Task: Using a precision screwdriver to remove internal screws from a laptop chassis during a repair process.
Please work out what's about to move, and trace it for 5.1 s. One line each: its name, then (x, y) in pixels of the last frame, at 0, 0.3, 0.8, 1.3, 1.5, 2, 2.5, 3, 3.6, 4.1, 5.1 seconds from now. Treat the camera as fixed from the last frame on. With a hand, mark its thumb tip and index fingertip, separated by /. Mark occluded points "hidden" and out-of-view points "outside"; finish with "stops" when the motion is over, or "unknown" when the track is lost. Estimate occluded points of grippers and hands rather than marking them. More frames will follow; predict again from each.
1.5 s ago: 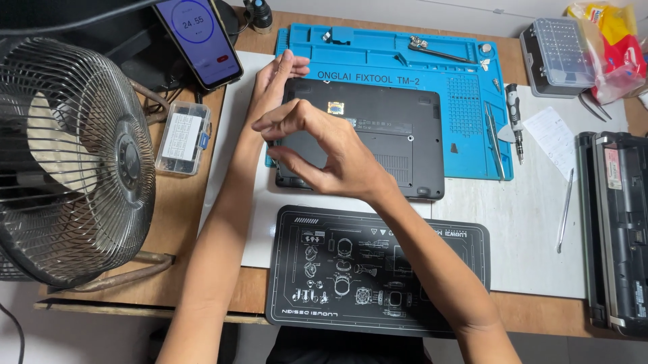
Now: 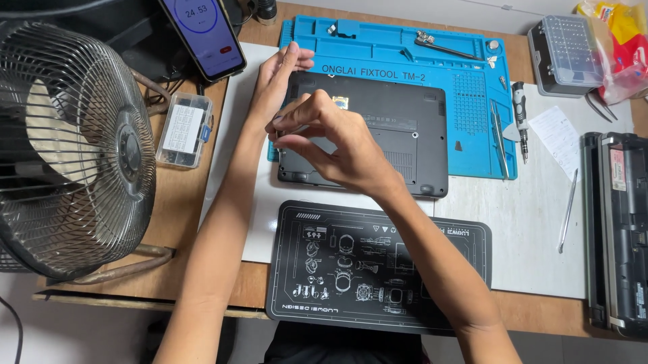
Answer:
black precision screwdriver: (275, 139) (276, 138) (276, 141) (271, 138) (277, 136) (272, 135) (378, 60) (364, 74) (362, 86) stops
right hand: (282, 144)/(285, 129) (281, 145)/(287, 131) (272, 152)/(282, 134) (273, 149)/(275, 131) (273, 151)/(280, 125) (270, 152)/(272, 124) (379, 47)/(412, 17) (362, 63)/(388, 38) (351, 79)/(391, 52) (358, 77)/(386, 55) (362, 69)/(378, 55)

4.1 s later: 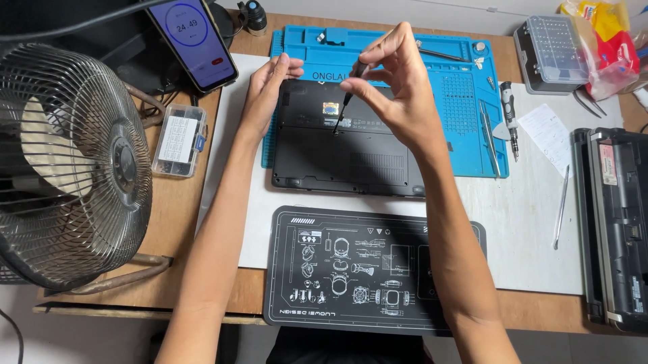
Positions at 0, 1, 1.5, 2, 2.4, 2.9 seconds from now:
left hand: (283, 56)/(303, 65) (284, 57)/(302, 64) (287, 57)/(303, 65) (292, 62)/(304, 65) (292, 63)/(304, 66) (322, 97)/(327, 88)

